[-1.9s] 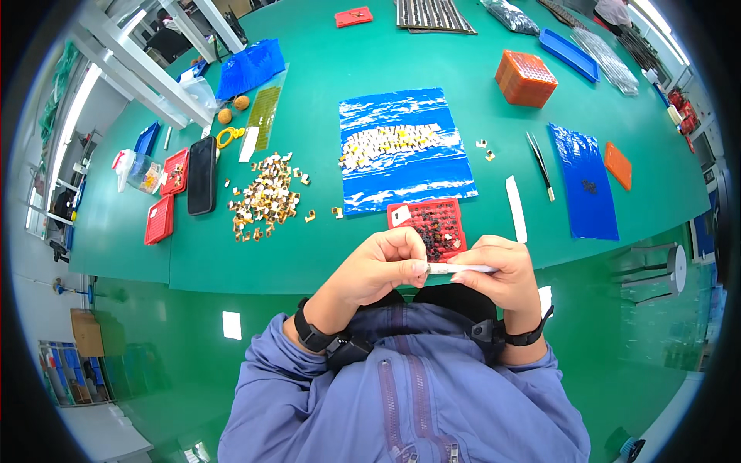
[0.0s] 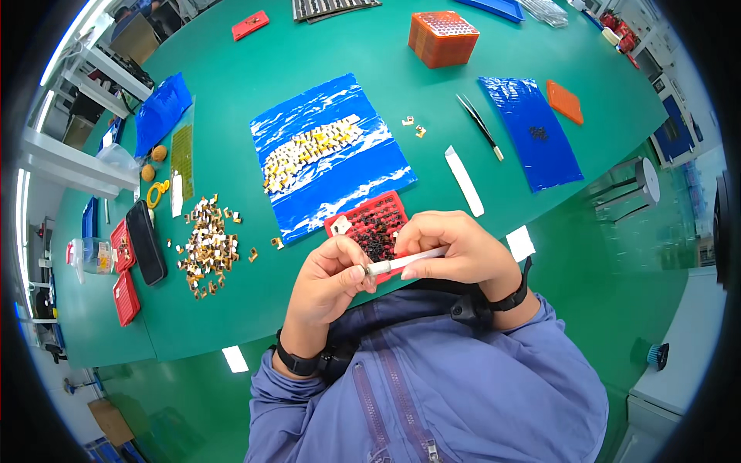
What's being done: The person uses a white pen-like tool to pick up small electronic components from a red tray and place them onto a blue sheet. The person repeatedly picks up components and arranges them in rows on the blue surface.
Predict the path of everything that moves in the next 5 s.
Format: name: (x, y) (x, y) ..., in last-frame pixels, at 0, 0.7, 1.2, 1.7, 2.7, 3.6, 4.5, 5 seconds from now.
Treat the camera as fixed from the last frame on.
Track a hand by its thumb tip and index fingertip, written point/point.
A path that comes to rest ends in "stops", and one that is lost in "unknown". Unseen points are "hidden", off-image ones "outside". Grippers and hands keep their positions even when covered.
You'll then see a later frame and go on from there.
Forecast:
white pen-like tool: (405, 260) (420, 214) (413, 214) (414, 218) (401, 222) (415, 221) (410, 245) (411, 253)
small gold and white component: (366, 271) (354, 257) (364, 246) (386, 275) (277, 177) hidden hidden hidden
small gold and white component: (277, 243) (277, 243) (277, 243) (277, 243) (277, 243) (270, 248) (382, 251) (383, 258)
left hand: (358, 269)/(357, 264) (347, 252)/(344, 254) (354, 248)/(350, 244) (372, 289)/(380, 281) (275, 192)/(266, 175) (265, 247)/(260, 245) (368, 248)/(375, 243) (374, 255)/(370, 256)
right hand: (404, 267)/(406, 255) (417, 219)/(419, 213) (412, 220)/(414, 210) (413, 223)/(416, 213) (403, 229)/(405, 219) (414, 226)/(417, 217) (414, 242)/(406, 242) (416, 253)/(413, 247)

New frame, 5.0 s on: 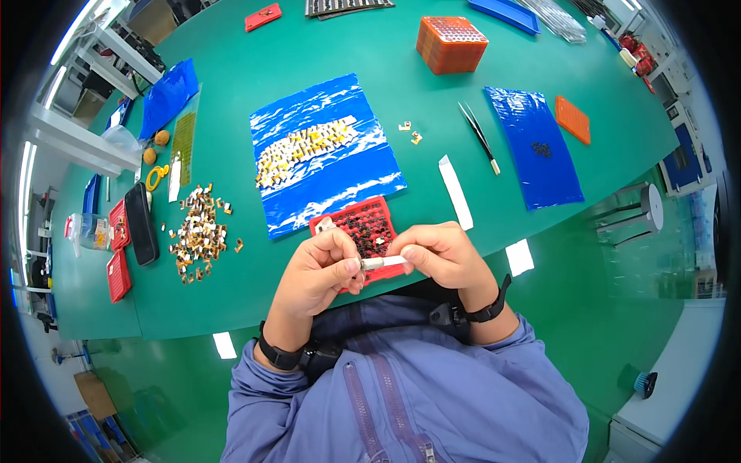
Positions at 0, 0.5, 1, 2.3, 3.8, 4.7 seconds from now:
small gold and white component: (360, 265) (357, 264) (357, 268) (338, 246) hidden hidden
left hand: (353, 260)/(349, 261) (352, 259)/(348, 261) (353, 265)/(348, 264) (327, 240)/(326, 242) (240, 236)/(232, 224) (245, 244)/(247, 242)

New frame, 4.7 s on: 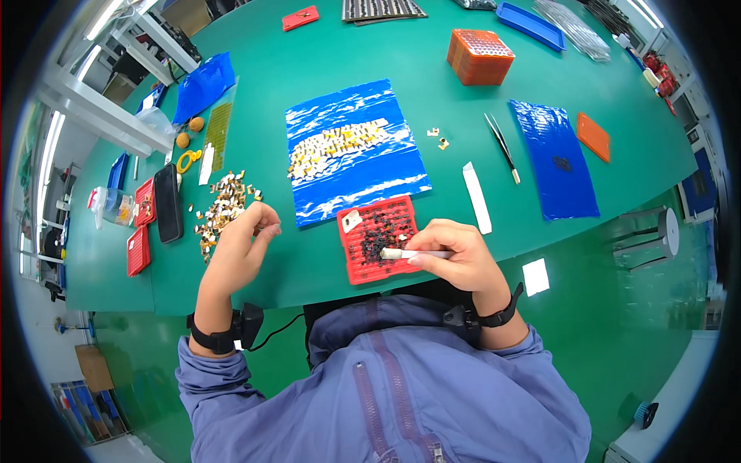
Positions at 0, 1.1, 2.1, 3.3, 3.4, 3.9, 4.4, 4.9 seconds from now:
small gold and white component: (278, 229) (384, 253) (385, 249) (384, 244) (383, 245) (363, 224) (328, 161) hidden
left hand: (272, 229)/(274, 228) (375, 248)/(374, 247) (378, 242)/(372, 242) (375, 237)/(374, 238) (374, 236)/(373, 238) (352, 220)/(351, 222) (323, 165)/(316, 162) (297, 150)/(290, 141)

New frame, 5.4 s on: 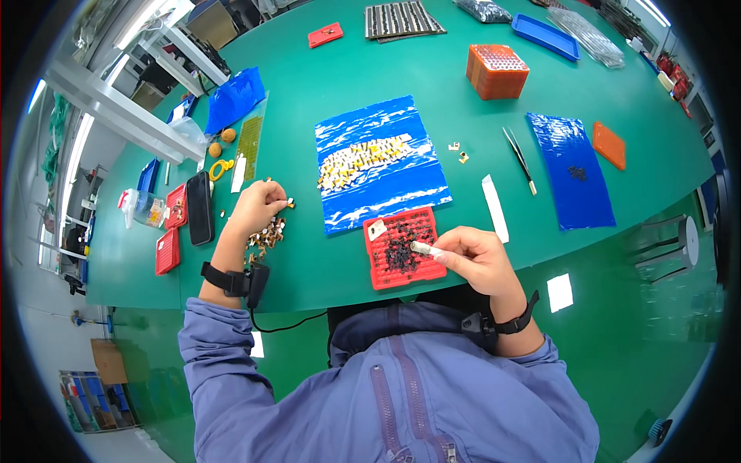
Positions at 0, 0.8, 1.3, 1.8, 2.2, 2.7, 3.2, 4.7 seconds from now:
white pen-like tool: (437, 252) (436, 258) (432, 268) (430, 267) (436, 265) (432, 262) (431, 260) (438, 241)
small gold and white component: (286, 203) (382, 247) (408, 266) (405, 267) (404, 265) (405, 261) (405, 256) (413, 253)
left hand: (283, 204)/(280, 199) (375, 251)/(383, 240) (402, 262)/(401, 257) (402, 261)/(398, 260) (401, 259)/(397, 258) (402, 256)/(398, 255) (399, 247)/(398, 246) (403, 260)/(405, 257)
right hand: (438, 256)/(436, 251) (436, 264)/(430, 256) (438, 269)/(433, 266) (435, 272)/(434, 264) (437, 266)/(435, 258) (439, 258)/(433, 256) (438, 257)/(431, 254) (446, 244)/(443, 240)

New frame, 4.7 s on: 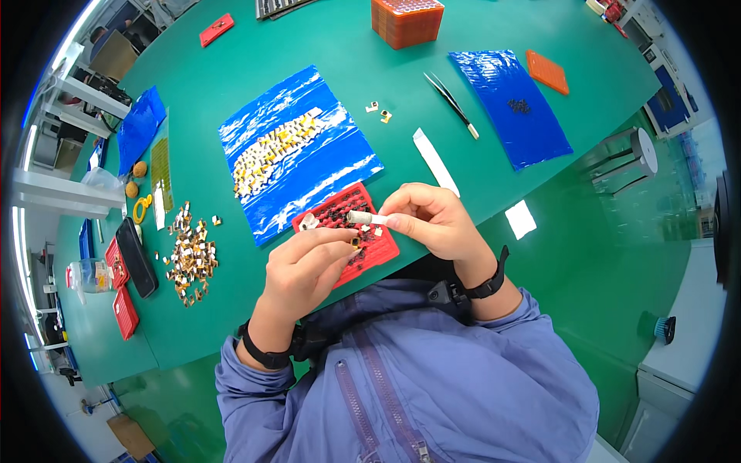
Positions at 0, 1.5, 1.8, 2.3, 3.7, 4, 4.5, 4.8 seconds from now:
white pen-like tool: (379, 220) (383, 224) (384, 225) (384, 225) (382, 245) stops
small gold and white component: hidden hidden hidden (216, 247) (349, 255) stops
left hand: (346, 252)/(347, 249) (223, 181)/(217, 177) (218, 222)/(211, 218) (213, 246)/(205, 240) (340, 250)/(340, 250) stops
right hand: (388, 221)/(384, 217) (389, 226)/(385, 221) (390, 226)/(386, 222) (390, 225)/(386, 221) (387, 243)/(382, 243) stops

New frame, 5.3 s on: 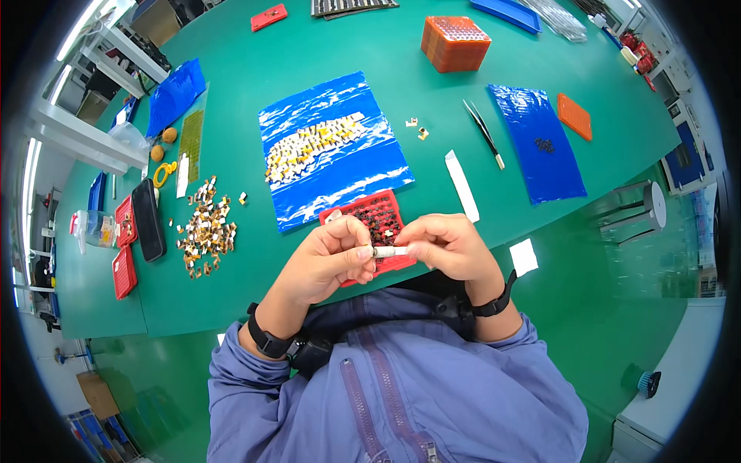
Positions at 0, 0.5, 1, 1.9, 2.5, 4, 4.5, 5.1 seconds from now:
small gold and white component: (373, 251) (371, 249) (353, 249) (354, 260) (311, 154) hidden hidden hidden
left hand: (367, 248)/(364, 243) (363, 245)/(362, 243) (342, 244)/(339, 242) (341, 279)/(350, 267) (307, 154)/(300, 153) (227, 187)/(220, 184) (237, 207)/(231, 200) (228, 218)/(227, 210)

